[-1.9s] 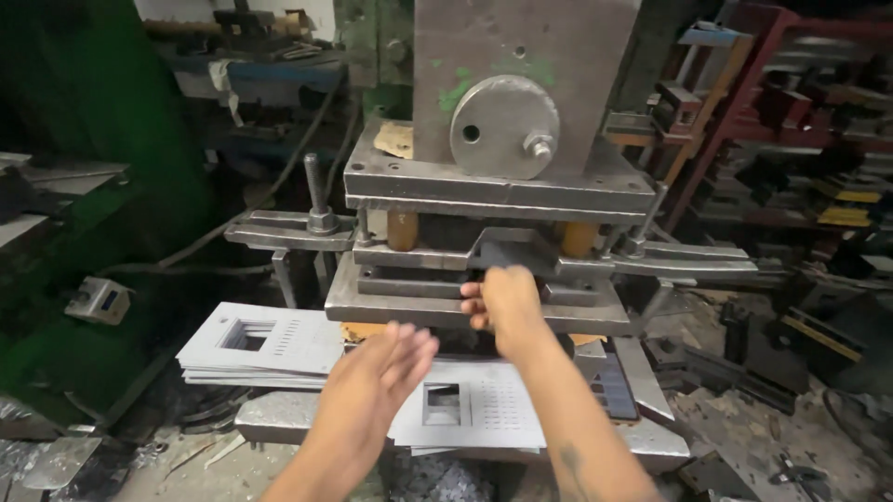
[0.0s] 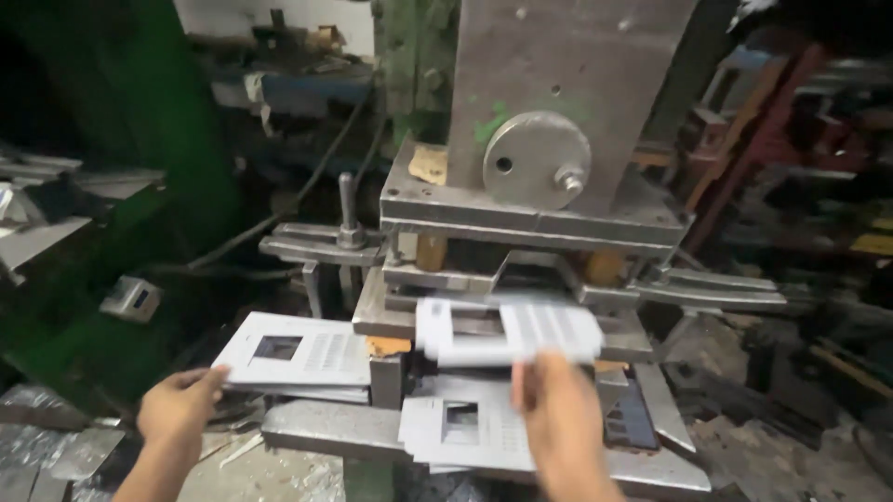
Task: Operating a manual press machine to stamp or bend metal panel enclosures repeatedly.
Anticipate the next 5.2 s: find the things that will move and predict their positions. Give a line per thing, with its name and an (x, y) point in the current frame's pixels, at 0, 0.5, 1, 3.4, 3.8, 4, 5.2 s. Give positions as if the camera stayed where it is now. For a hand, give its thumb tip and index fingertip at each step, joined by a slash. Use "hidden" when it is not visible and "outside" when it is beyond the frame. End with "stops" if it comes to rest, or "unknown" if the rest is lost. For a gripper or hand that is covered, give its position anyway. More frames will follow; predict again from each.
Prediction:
white slotted metal panel: (508, 332) (496, 446) (496, 446) hidden hidden hidden hidden
white slotted metal panel: (296, 351) (250, 391) (429, 399) (489, 449) stops
white slotted metal panel: hidden hidden (294, 365) (420, 387) (518, 305) (519, 301) hidden
left hand: (221, 370)/(201, 378) (139, 432)/(153, 436) (290, 420)/(312, 409) (299, 411)/(314, 403) (399, 381)/(418, 381) (347, 428)/(354, 431) (205, 405)/(207, 408)

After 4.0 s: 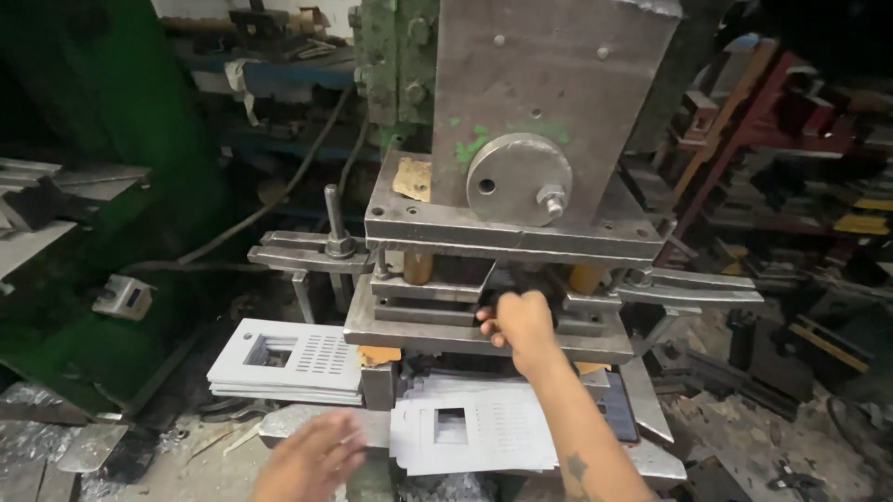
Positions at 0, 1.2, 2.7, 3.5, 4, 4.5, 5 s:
white slotted metal panel: (505, 287) hidden (472, 430) stops
white slotted metal panel: (289, 354) (282, 364) (479, 343) (500, 290) (507, 292) (499, 308) (490, 325)
white slotted metal panel: hidden hidden (282, 374) (282, 374) (285, 377) (238, 402) (214, 415)
left hand: (336, 416)/(344, 418) (194, 396)/(197, 398) (394, 359)/(406, 355) (184, 467)/(214, 476) (196, 419)/(201, 428) (138, 453)/(150, 464) (113, 477)/(125, 478)
right hand: (502, 306)/(486, 313) (504, 315)/(489, 311) (491, 395)/(480, 384) (511, 312)/(504, 303) (512, 312)/(504, 305) (511, 312)/(502, 306) (518, 357)/(515, 361)

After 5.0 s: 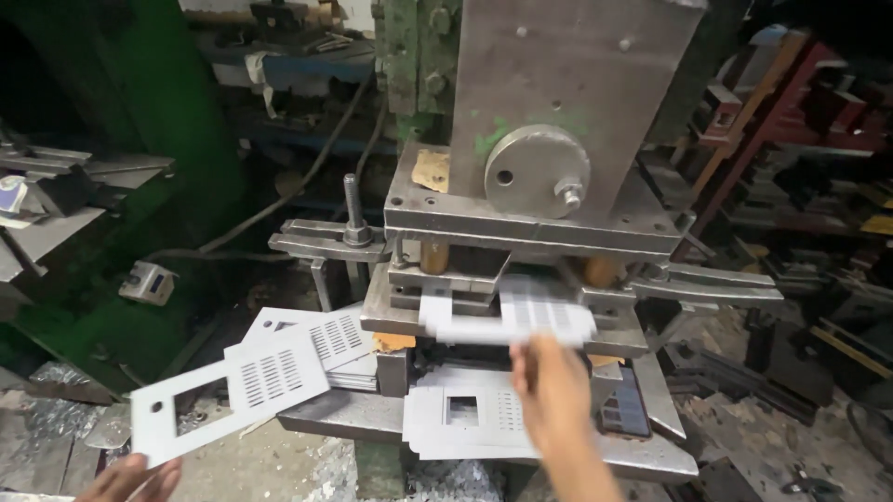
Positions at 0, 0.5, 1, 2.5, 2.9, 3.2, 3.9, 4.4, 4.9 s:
white slotted metal panel: (505, 312) (480, 420) (480, 420) (480, 420) hidden hidden hidden hidden hidden
white slotted metal panel: (232, 393) (463, 353) (514, 279) (510, 355) (487, 413) stops
white slotted metal panel: (310, 337) (310, 337) (310, 337) (238, 381) (302, 358) (511, 318) (521, 279) (521, 278) (514, 341)
left hand: (137, 450)/(148, 451) (347, 375)/(363, 372) (358, 414)/(374, 410) (130, 435)/(148, 437) (201, 409)/(221, 405) (422, 332)/(441, 338) (179, 432)/(224, 437) (178, 401)/(177, 403) (179, 405)/(185, 405)
right hand: (531, 345)/(528, 349) (510, 442)/(500, 442) (521, 293)/(505, 293) (543, 392)/(532, 392) (502, 458)/(493, 472) (514, 353)/(497, 348) (523, 296)/(515, 293) stops

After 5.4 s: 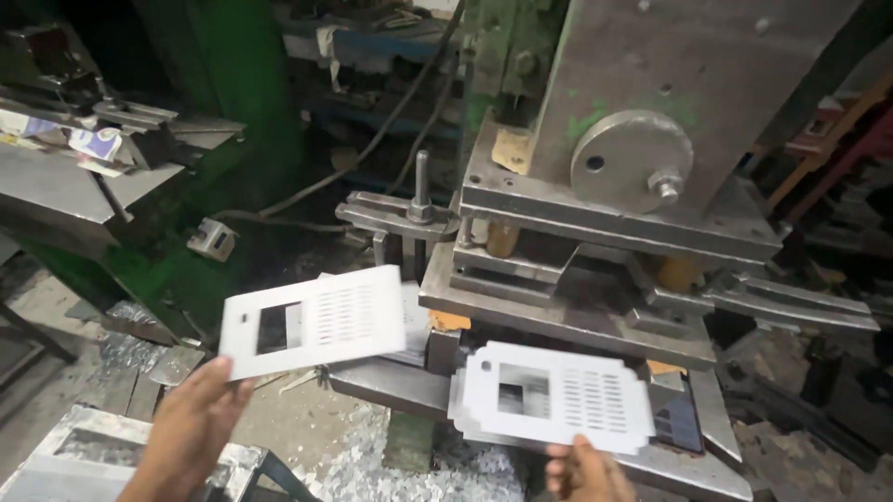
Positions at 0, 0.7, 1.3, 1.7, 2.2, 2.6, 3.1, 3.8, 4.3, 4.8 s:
white slotted metal panel: (554, 396) (534, 409) (534, 409) (534, 409) (534, 409) (534, 409) hidden hidden hidden hidden
white slotted metal panel: (313, 322) (590, 283) (594, 280) (604, 279) (597, 287) (592, 293) (553, 416) stops
white slotted metal panel: hidden (359, 322) (359, 322) (359, 322) (359, 322) (362, 324) (337, 343) (581, 303) (584, 283) (583, 276)
white slotted metal panel: hidden hidden hidden hidden hidden hidden (290, 333) (372, 316) stops
left hand: (221, 362)/(242, 358) (439, 320)/(452, 320) (351, 382)/(351, 325) (344, 374)/(354, 325) (334, 359)/(354, 326) (322, 362)/(346, 329) (305, 394)/(315, 358) (376, 402)/(377, 317) (361, 400)/(372, 323) (364, 396)/(372, 322)
right hand: (579, 438)/(569, 438) (581, 294)/(565, 298) (584, 296)/(575, 288) (582, 298)/(569, 295) (582, 301)/(569, 294) (593, 309)/(582, 312) (550, 469)/(536, 480) (606, 327)/(596, 328) (583, 298)/(567, 300) (582, 300)/(574, 293)

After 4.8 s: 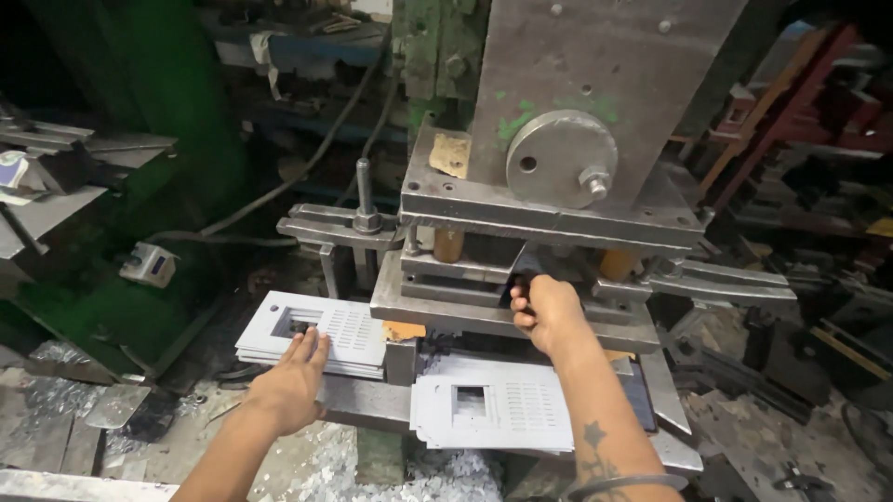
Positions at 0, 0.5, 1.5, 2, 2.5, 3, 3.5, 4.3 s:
white slotted metal panel: (527, 269) (528, 274) (524, 369) (494, 402) stops
white slotted metal panel: (318, 328) (318, 328) (315, 342) (297, 358) (389, 455) (529, 278) (523, 269) (527, 271)
white slotted metal panel: hidden hidden hidden hidden (299, 354) (311, 341) (318, 329) (318, 329)
left hand: (317, 415)/(321, 336) (287, 389)/(323, 337) (279, 376)/(281, 358) (272, 383)/(281, 358) outside/(362, 458) (292, 385)/(303, 331) (293, 375)/(320, 323) (297, 359)/(324, 325)
right hand: (530, 292)/(521, 287) (534, 294)/(524, 289) (550, 411)/(540, 412) unknown

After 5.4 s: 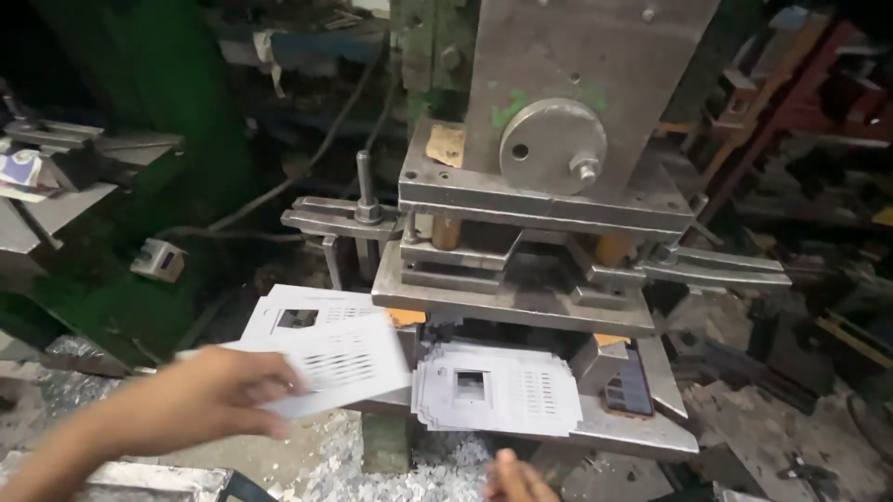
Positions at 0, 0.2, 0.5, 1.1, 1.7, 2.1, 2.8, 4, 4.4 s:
white slotted metal panel: (307, 368) (428, 385) (524, 322) (523, 260) (526, 262) (522, 270) (516, 287) (493, 383) (493, 383)
white slotted metal panel: (318, 318) (318, 318) (318, 318) (318, 318) (318, 318) (314, 324) (294, 376) (533, 254) (528, 259)
left hand: (290, 431)/(302, 399) (412, 455)/(421, 411) (354, 340)/(344, 309) (312, 383)/(304, 334) (310, 382)/(303, 336) (291, 362)/(301, 333) (293, 417)/(278, 399) (317, 385)/(312, 325) (317, 386)/(313, 327)
right hand: (509, 454)/(497, 469) (460, 425)/(448, 414) (548, 349)/(537, 342) (533, 275)/(519, 273) (529, 277)/(524, 274) (532, 282)/(521, 274) (534, 313)/(526, 321) (535, 289)/(522, 292) (537, 273)/(525, 273)

